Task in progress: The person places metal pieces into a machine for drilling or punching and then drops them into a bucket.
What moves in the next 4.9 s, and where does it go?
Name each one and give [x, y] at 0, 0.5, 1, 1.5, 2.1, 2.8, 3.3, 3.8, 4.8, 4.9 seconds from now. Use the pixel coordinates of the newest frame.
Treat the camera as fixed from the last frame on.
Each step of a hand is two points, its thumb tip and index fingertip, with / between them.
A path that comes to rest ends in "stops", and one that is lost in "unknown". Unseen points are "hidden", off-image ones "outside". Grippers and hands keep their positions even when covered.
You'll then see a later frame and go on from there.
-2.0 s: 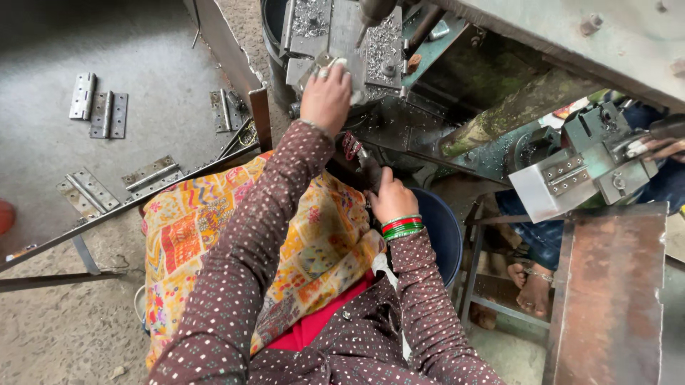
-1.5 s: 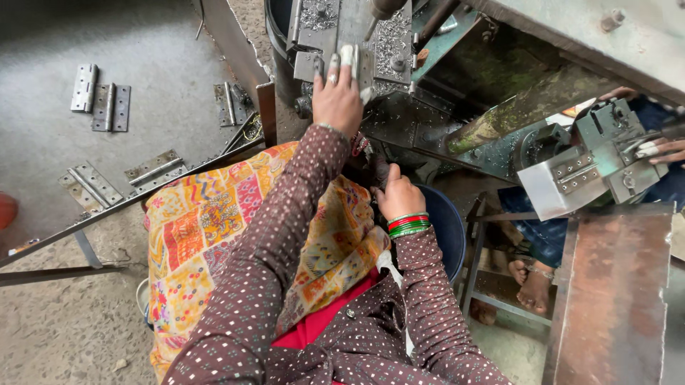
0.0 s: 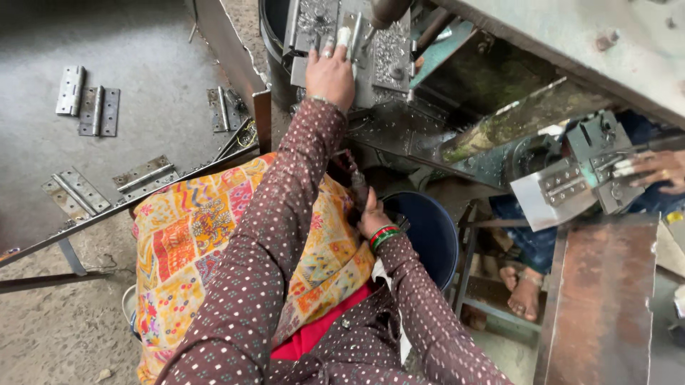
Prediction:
brass-toned steel hinge: [354, 35] [358, 20] [353, 31] [353, 31] [353, 31] [353, 31] [353, 31] [353, 31] [352, 15] [352, 15]
tarnished steel hinge: [144, 178] [144, 178] [144, 178] [140, 186] [167, 121] [197, 99] [232, 74] [343, 91] [347, 58] [349, 52]
left hand: [348, 70]/[346, 69] [354, 66]/[351, 66] [329, 133]/[332, 117] [145, 176]/[120, 175] [187, 131]/[177, 113] [185, 144]/[191, 134] [214, 80]/[212, 52] [343, 116]/[340, 102] [343, 85]/[341, 79] [345, 78]/[343, 74]
right hand: [357, 221]/[378, 185] [361, 212]/[384, 181] [350, 219]/[363, 191] [366, 212]/[386, 186] stops

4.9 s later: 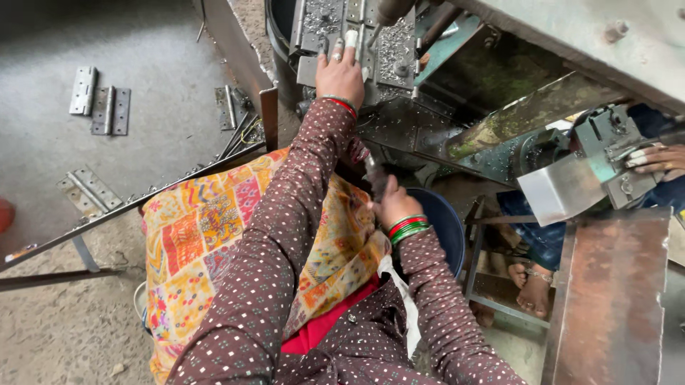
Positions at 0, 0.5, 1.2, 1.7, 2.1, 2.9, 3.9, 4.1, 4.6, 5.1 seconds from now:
tarnished steel hinge: [359, 47] [365, 36] [364, 20] [361, 80] [365, 77] [359, 68] [361, 38] [366, 39] [362, 28] [358, 28]
left hand: [356, 73]/[354, 69] [355, 66]/[354, 66] [353, 57]/[352, 57] [352, 117]/[352, 105] [360, 87]/[359, 80] [354, 91]/[349, 79] [355, 77]/[353, 73] [358, 65]/[354, 64] [354, 66]/[353, 66] [330, 113]/[330, 96]

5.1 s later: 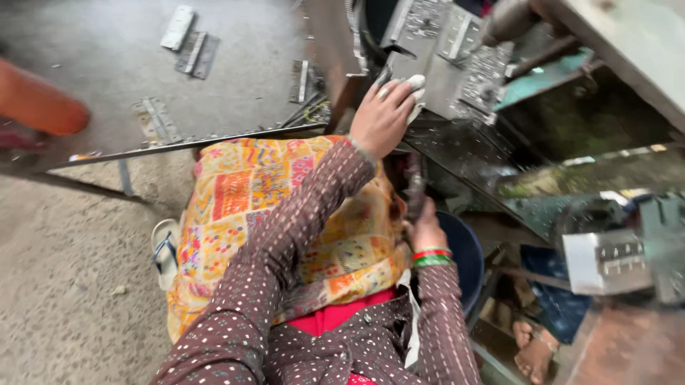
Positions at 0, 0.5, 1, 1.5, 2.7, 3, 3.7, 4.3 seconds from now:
dark tarnished steel hinge: [303, 81] [301, 73] [259, 109] [246, 106] [435, 92] [441, 67] [451, 56] [457, 45]
cloth-wrapped drill press lever: [414, 192] [431, 189] [432, 193] [431, 190] [421, 187] [420, 185] [410, 189] [405, 192]
left hand: [409, 110]/[415, 94] [302, 77]/[299, 68] [248, 109]/[247, 103] [249, 87]/[251, 69] [424, 118]/[425, 104] [433, 92]/[428, 85] [441, 80]/[435, 79] [439, 77]/[434, 77]
right hand: [404, 224]/[432, 198] [420, 215]/[445, 195] [420, 216]/[446, 198] [419, 216]/[446, 198] [414, 215]/[438, 192] [414, 214]/[439, 192] [402, 221]/[428, 196] [398, 229]/[425, 197]

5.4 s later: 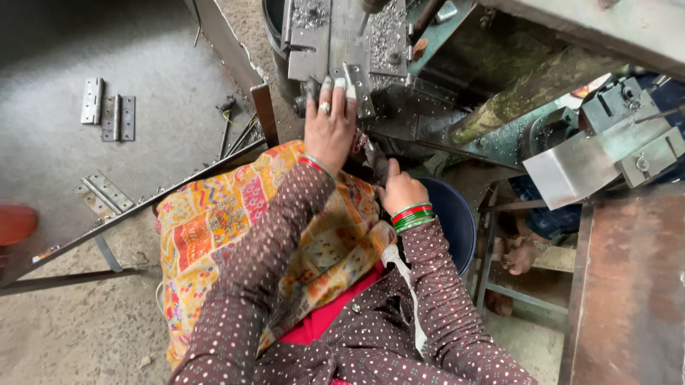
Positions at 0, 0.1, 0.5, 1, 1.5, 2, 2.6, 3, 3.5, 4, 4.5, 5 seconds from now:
dark tarnished steel hinge: [353, 91] [356, 95] [328, 56] [349, 62] [351, 55] [349, 37] [353, 22] [362, 17] [347, 26] stops
dark grey steel hinge: [118, 118] [118, 118] [118, 118] [118, 118] [118, 118] [118, 118] [118, 118] [118, 118] [100, 143] [173, 168] [176, 160] [265, 48]
cloth-wrapped drill press lever: [377, 161] [376, 163] [376, 160] [377, 166] [371, 179] [368, 173] [377, 166] [372, 174] [380, 180] [372, 171] [374, 168] [376, 166]
left hand: [347, 112]/[346, 96] [347, 108]/[347, 92] [349, 69]/[349, 59] [347, 90]/[342, 77] [346, 81]/[343, 72] [344, 70]/[342, 68] [346, 63]/[345, 60] [352, 79]/[350, 77] [119, 129]/[104, 108] [156, 164]/[156, 161] [178, 161]/[170, 144] [249, 68]/[249, 40]
right hand: [376, 190]/[394, 161] [378, 189]/[394, 160] [376, 189]/[394, 160] [378, 191]/[394, 162] [369, 212]/[390, 175] [368, 208]/[389, 170] [373, 205]/[397, 165] [371, 216]/[378, 178] [372, 201]/[392, 175] [369, 193]/[387, 169] [372, 191]/[390, 170] [372, 188]/[392, 164]

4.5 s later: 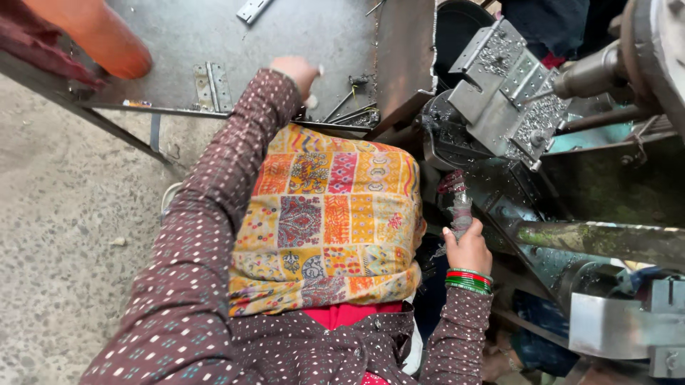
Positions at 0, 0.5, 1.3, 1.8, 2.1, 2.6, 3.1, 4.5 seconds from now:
dark tarnished steel hinge: [526, 81] [526, 81] [536, 73] [536, 70] [536, 63] hidden hidden hidden
dark grey steel hinge: [303, 94] [485, 66] [513, 104] [515, 103] [522, 92] [538, 76] [538, 74] [503, 129]
cloth-wrapped drill press lever: [461, 212] [463, 212] [462, 209] [445, 210] [432, 211] [437, 208] [437, 209] [461, 213]
left hand: [308, 97]/[311, 79] [461, 73]/[482, 53] [497, 128]/[494, 119] [500, 121]/[499, 116] [502, 116]/[499, 112] [507, 107]/[504, 105] [508, 105]/[503, 105] [484, 151]/[491, 136]
right hand: [446, 229]/[472, 222] [448, 227]/[479, 219] [446, 228]/[476, 218] [423, 239]/[462, 221] [415, 239]/[449, 219] [415, 240]/[455, 218] [419, 238]/[454, 219] [448, 233]/[477, 222]

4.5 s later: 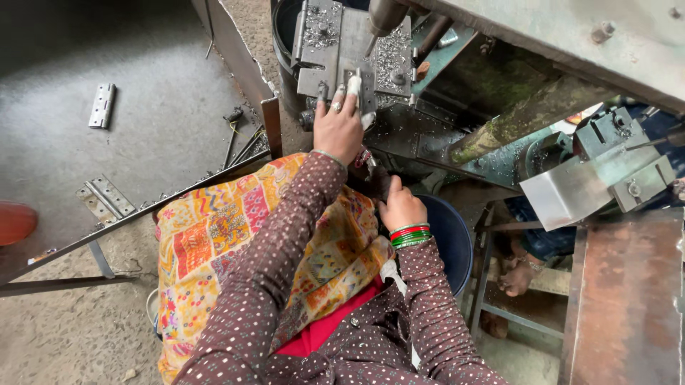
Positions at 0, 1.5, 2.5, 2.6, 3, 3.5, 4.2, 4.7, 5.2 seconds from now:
dark grey steel hinge: [359, 89] [360, 41] [354, 35] [354, 35] [354, 35] [354, 35] [354, 35] [352, 26] [353, 27]
shiny silver hinge: [102, 106] [102, 106] [102, 106] [98, 117] [116, 109] [168, 114] [357, 80] [352, 61] [352, 63]
cloth-wrapped drill press lever: [379, 178] [368, 184] [378, 178] [376, 180] [379, 177] [374, 174] [377, 174] [372, 181] [365, 187]
left hand: [355, 118]/[353, 101] [353, 76]/[351, 77] [154, 121]/[138, 104] [120, 132]/[100, 118] [85, 127]/[70, 106] [130, 126]/[121, 107] [353, 110]/[348, 92] [349, 91]/[346, 84] [347, 96]/[343, 91]
right hand: [379, 201]/[396, 176] [367, 219]/[387, 182] [375, 205]/[393, 176] [373, 203]/[390, 178] [373, 200]/[392, 178] [374, 200]/[393, 178] [377, 196]/[393, 170] [369, 210]/[388, 180] [367, 216]/[382, 183]

